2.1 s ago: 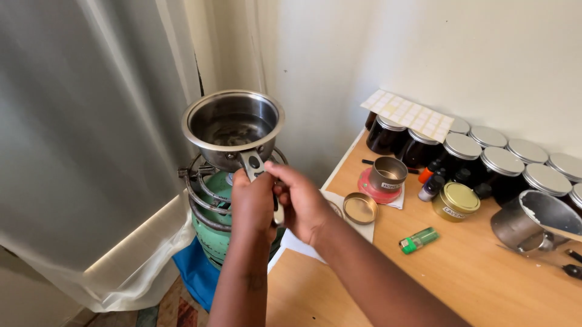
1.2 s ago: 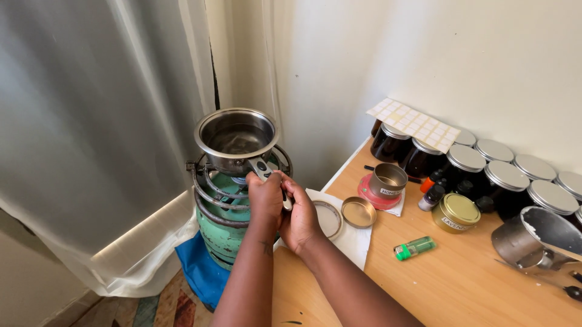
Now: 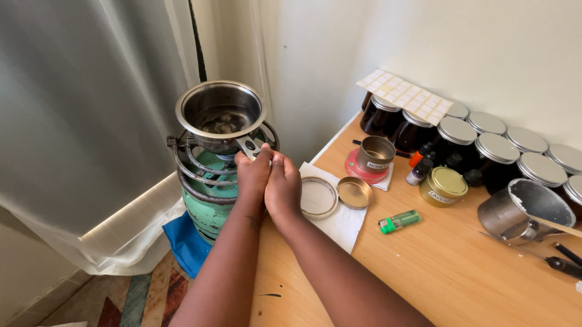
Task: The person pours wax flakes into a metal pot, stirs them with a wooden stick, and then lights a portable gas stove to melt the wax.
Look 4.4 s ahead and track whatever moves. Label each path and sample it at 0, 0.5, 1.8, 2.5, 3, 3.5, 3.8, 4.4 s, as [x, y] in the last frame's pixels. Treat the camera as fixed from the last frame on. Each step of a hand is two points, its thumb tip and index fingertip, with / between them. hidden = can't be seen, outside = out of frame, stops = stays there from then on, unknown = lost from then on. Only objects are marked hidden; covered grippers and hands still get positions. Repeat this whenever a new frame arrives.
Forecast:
left hand: [269, 147]/[253, 153] [253, 145]/[258, 150] [254, 147]/[254, 154] [252, 145]/[252, 156] [260, 144]/[264, 157] [261, 144]/[268, 155] [259, 142]/[267, 153] [257, 141]/[264, 152]
right hand: [276, 159]/[266, 151] [276, 159]/[265, 151] [255, 164]/[255, 161] [261, 166]/[260, 159] [273, 164]/[265, 156] [277, 165]/[266, 159] [275, 163]/[267, 158] [271, 162]/[268, 158]

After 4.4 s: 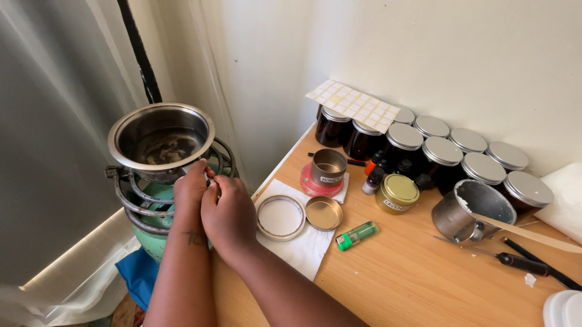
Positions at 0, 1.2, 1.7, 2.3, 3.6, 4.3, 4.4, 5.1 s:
left hand: [204, 164]/[214, 174] [215, 162]/[222, 174] [210, 162]/[220, 173] [209, 160]/[212, 168] [212, 161]/[217, 170] [214, 161]/[217, 170] [215, 163]/[215, 172] [219, 163]/[223, 171]
right hand: [215, 188]/[214, 182] [226, 180]/[221, 178] [222, 181]/[217, 177] [222, 185]/[216, 182] [223, 181]/[215, 178] [228, 183]/[219, 176] stops

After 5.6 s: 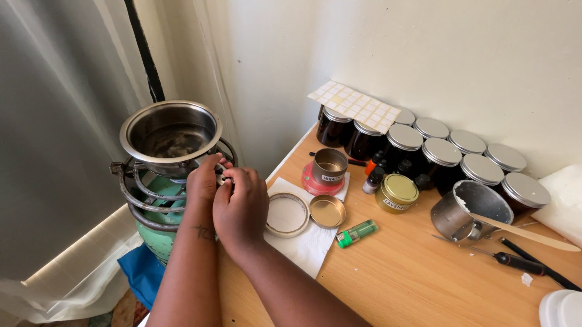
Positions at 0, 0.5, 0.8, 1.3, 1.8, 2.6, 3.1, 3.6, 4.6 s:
steel saucepan with handle: [171, 139] [173, 139] [172, 139] [168, 140] [171, 139] [172, 139] [173, 139] [165, 125] [169, 142]
left hand: [222, 156]/[227, 162] [223, 158]/[227, 164] [222, 163]/[225, 172] [223, 162]/[227, 172] [223, 158]/[223, 171] [220, 158]/[222, 168] [223, 166]/[223, 172] [225, 161]/[219, 173] [225, 165]/[224, 176]
right hand: [230, 184]/[225, 178] [232, 183]/[227, 178] [234, 183]/[227, 178] [238, 183]/[230, 177] [238, 182]/[229, 175] [237, 178]/[229, 173] [240, 181]/[230, 174] stops

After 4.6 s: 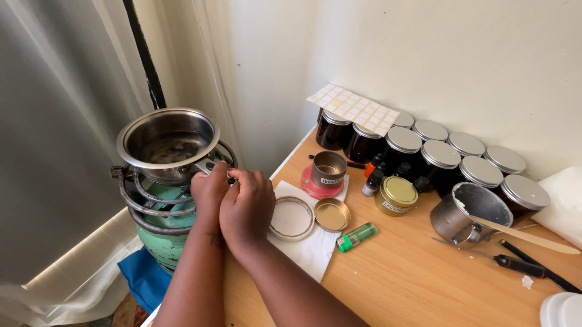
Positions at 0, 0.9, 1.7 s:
left hand: [225, 169]/[224, 180] [221, 162]/[218, 172] [228, 160]/[232, 164]

